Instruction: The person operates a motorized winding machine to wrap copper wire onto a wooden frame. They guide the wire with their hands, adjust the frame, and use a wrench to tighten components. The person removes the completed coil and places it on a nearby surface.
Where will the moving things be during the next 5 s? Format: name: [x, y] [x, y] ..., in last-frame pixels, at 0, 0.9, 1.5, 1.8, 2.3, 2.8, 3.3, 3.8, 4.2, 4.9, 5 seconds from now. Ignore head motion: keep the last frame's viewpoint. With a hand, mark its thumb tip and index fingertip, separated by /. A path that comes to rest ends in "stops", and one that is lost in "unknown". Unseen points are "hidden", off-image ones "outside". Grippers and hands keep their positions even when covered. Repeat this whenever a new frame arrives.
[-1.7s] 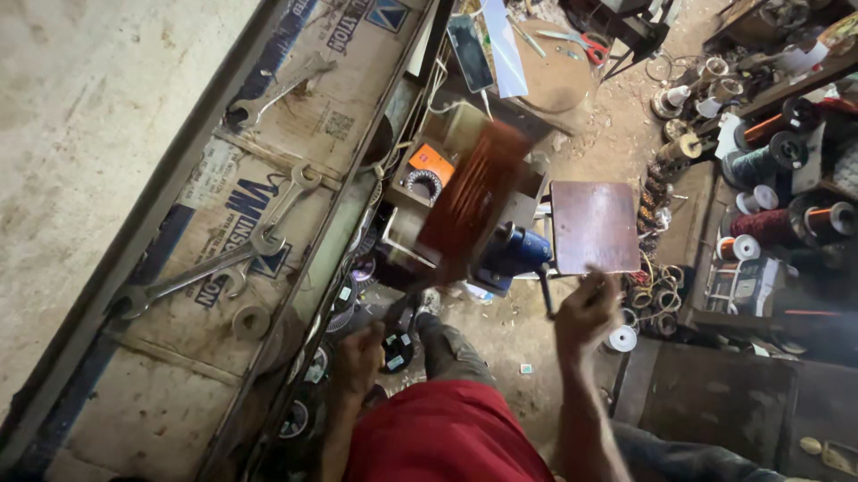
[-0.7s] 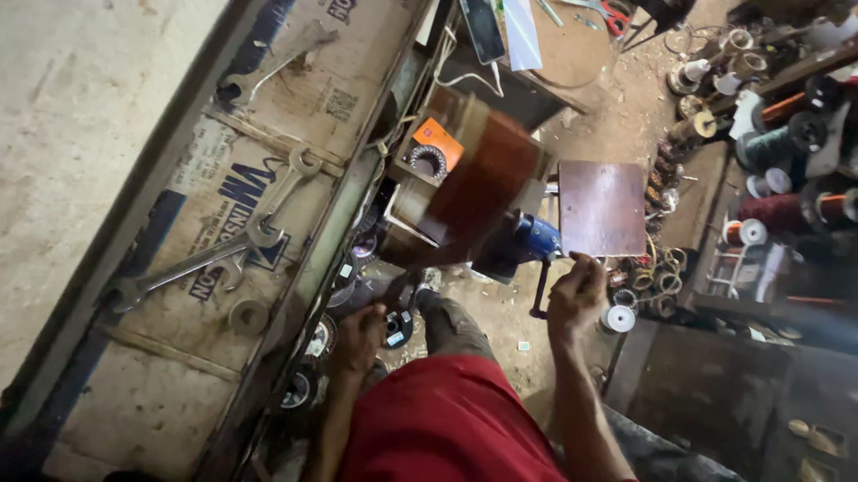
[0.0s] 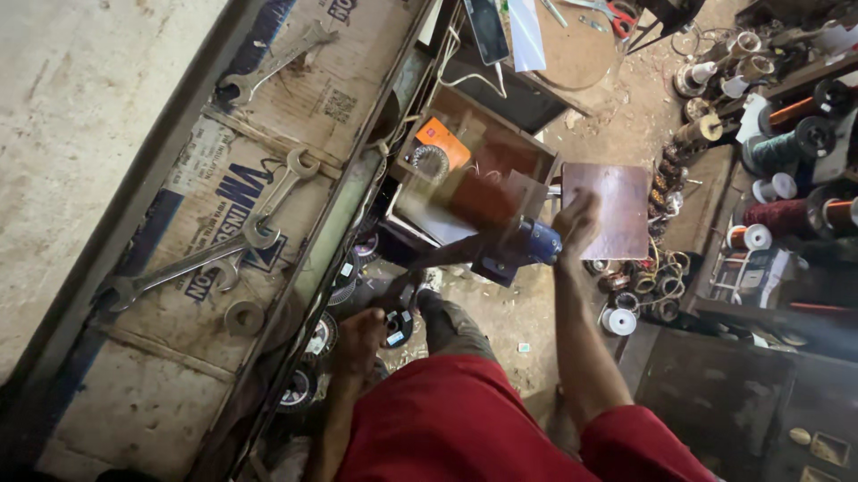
wooden winding frame with copper coil: [483, 198] [476, 194] [472, 189] [473, 221] [470, 206] [461, 209] [475, 217] stops
left hand: [379, 310]/[378, 335] [379, 307]/[380, 338] [384, 306]/[381, 335] [395, 285]/[394, 316] [411, 274]/[408, 296] [395, 290]/[394, 299] [358, 142]/[352, 135] [364, 127]/[357, 122] stops
right hand: [585, 192]/[578, 191] [557, 248]/[570, 226] [501, 231]/[511, 218] [503, 223]/[508, 220] [497, 232]/[520, 221] [499, 252]/[504, 225] [428, 116]/[425, 106] [390, 120]/[386, 111] [404, 111]/[398, 103] [419, 70]/[416, 82] [415, 68]/[411, 80]

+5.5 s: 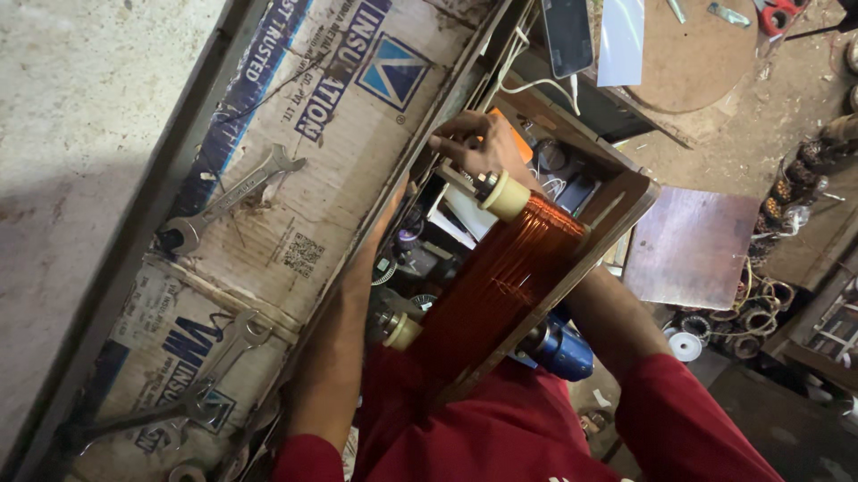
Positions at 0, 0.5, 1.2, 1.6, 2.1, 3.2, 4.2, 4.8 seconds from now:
wooden winding frame with copper coil: [501, 291] [501, 291] [514, 284] [511, 290] [497, 287] [468, 301] [472, 312] [465, 306]
short copper tie wire: hidden hidden [608, 305] [550, 320] [490, 316] [478, 290] hidden [480, 305]
left hand: [394, 162]/[390, 156] [392, 165]/[389, 160] [523, 286]/[521, 248] [507, 293]/[512, 256] [478, 300]/[490, 285] [460, 270]/[468, 260] [460, 312]/[471, 298] [469, 304]/[470, 290]
right hand: [431, 141]/[439, 139] [528, 158]/[527, 160] [654, 319]/[646, 317] [579, 346]/[581, 342] [503, 336]/[510, 336] [490, 319]/[506, 309] [487, 306]/[479, 294] [490, 331]/[492, 313]

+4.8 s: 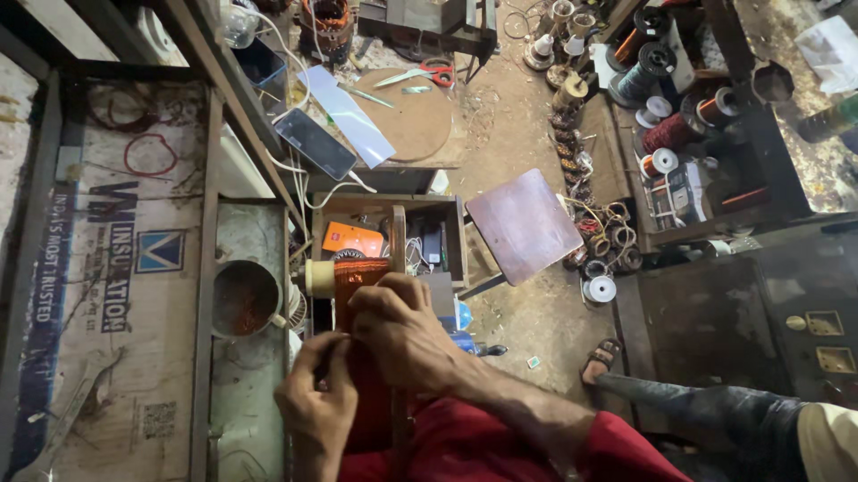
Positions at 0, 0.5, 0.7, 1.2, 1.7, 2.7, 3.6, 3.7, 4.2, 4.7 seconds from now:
wooden winding frame with copper coil: [369, 355] [374, 331] [373, 325] [377, 331] [365, 319] [418, 274] [411, 281] [424, 280] [378, 305] [410, 289]
dark winder crank handle: [493, 349] [493, 349] [493, 349] hidden hidden [492, 364] [487, 324] [485, 334] [473, 393] [483, 307]
dark wire guide with feed wire: hidden hidden hidden hidden hidden outside [360, 463] stops
left hand: [345, 342]/[339, 332] [329, 381]/[305, 350] [351, 403]/[342, 372] [373, 425]/[382, 409] [357, 417]/[361, 415] outside outside outside outside outside
right hand: [370, 349]/[357, 334] [344, 263]/[331, 234] [339, 257]/[328, 230] [349, 254]/[350, 245] [366, 216]/[359, 222] [490, 373]/[504, 332] [483, 232]/[492, 248] [483, 243]/[490, 256] [504, 333]/[504, 323] [493, 228]/[497, 231]

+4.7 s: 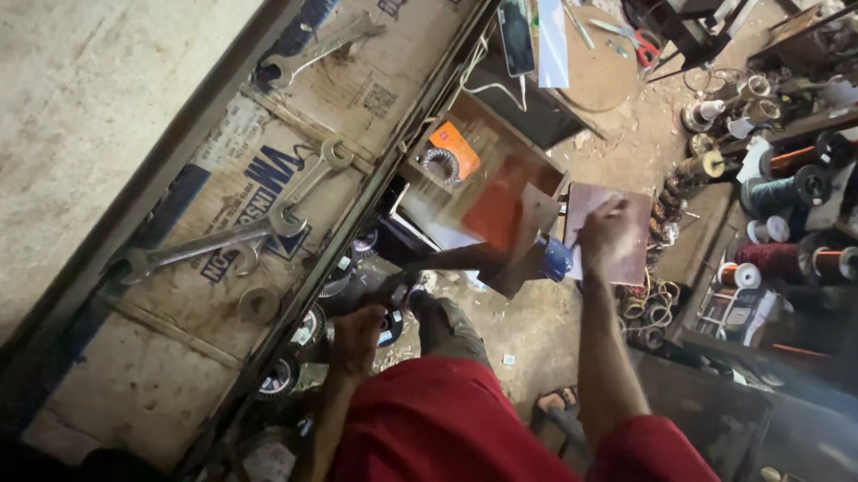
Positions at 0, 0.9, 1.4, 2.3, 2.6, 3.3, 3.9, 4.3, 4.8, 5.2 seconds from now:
wooden winding frame with copper coil: [501, 204] [499, 200] [504, 179] [499, 194] [502, 186] [498, 183] [513, 183] [495, 184] [506, 187] [499, 188]
dark winder crank handle: [576, 244] [589, 245] [558, 287] [551, 291] [591, 261] [558, 287] [563, 285] [566, 284] [563, 288] [561, 292]
right hand: [615, 198]/[610, 205] [641, 206]/[632, 208] [574, 287]/[569, 286] [578, 285]/[573, 286] [683, 233]/[667, 231] [603, 275]/[590, 282] [565, 227]/[564, 240] [615, 263]/[606, 269] [585, 209]/[585, 220] [610, 275]/[602, 275]

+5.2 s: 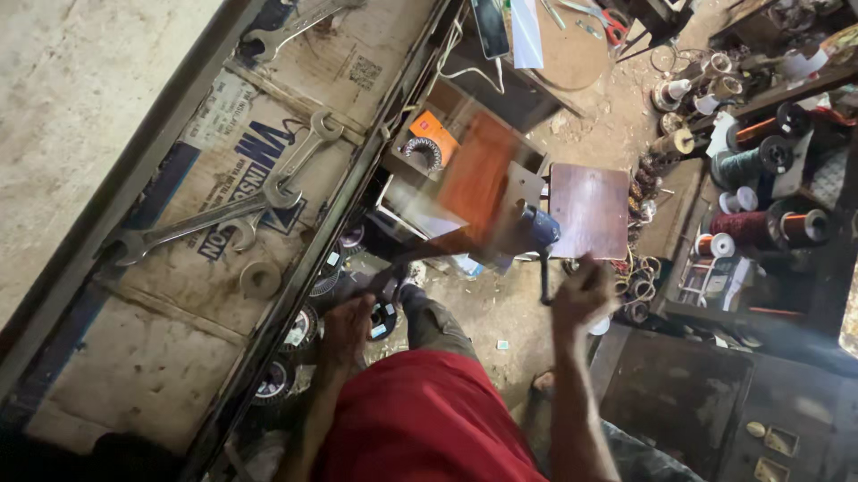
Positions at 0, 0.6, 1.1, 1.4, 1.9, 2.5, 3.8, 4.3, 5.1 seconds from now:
wooden winding frame with copper coil: [479, 177] [488, 171] [484, 171] [480, 188] [477, 177] [479, 173] [455, 177] [433, 200] [472, 187]
dark winder crank handle: [544, 277] [563, 267] [579, 259] [559, 221] [542, 276] hidden [528, 280] [538, 248] [576, 252]
dark wire guide with feed wire: [378, 283] [373, 285] [381, 279] [379, 277] [380, 280] [383, 277] [354, 284] [350, 287] [359, 281]
left hand: [368, 298]/[362, 328] [362, 300]/[359, 329] [370, 296]/[365, 324] [370, 295]/[365, 323] [369, 294]/[364, 323] [369, 293]/[366, 320] [346, 298]/[346, 323] [337, 298]/[336, 324] [350, 296]/[350, 320]
right hand: [591, 258]/[583, 259] [564, 218]/[556, 208] [649, 226]/[634, 233] [602, 178]/[596, 191] [572, 266]/[568, 265] [552, 208]/[554, 215] [540, 271]/[534, 273] [605, 187]/[607, 183] [646, 214]/[647, 212]

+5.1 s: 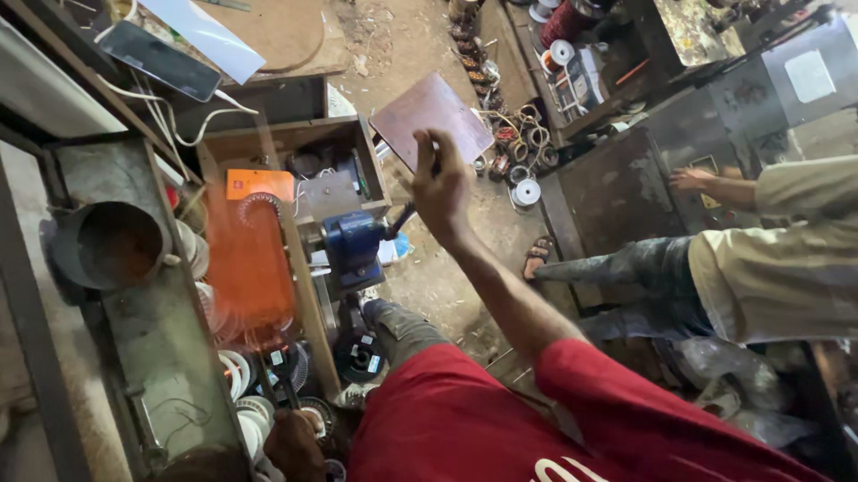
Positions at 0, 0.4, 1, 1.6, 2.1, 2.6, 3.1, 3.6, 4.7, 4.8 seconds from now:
wooden winding frame with copper coil: [257, 261] [257, 255] [258, 264] [283, 260] [278, 246] [288, 240] [291, 246] [296, 236] [266, 242] [272, 226]
dark winder crank handle: [402, 220] [391, 229] [401, 216] [409, 236] [410, 206] [414, 239] [410, 201] [407, 229] hidden hidden
dark wire guide with feed wire: [286, 386] [283, 377] [285, 384] [290, 381] [284, 388] [294, 383] [306, 376] [298, 372] [307, 364] [306, 357]
left hand: [288, 406]/[309, 419] [282, 408]/[306, 417] [296, 401]/[311, 415] [300, 396]/[328, 412] [293, 398]/[326, 415] [306, 392]/[332, 413] [308, 395]/[332, 417] [302, 391]/[324, 410] stops
right hand: [422, 139]/[424, 134] [375, 162]/[380, 167] [421, 131]/[421, 132] [406, 229]/[405, 224] [435, 139]/[428, 133] [410, 231]/[408, 225] [413, 119]/[409, 127] [401, 223]/[395, 216] [334, 238]/[316, 215] [334, 234]/[322, 219]

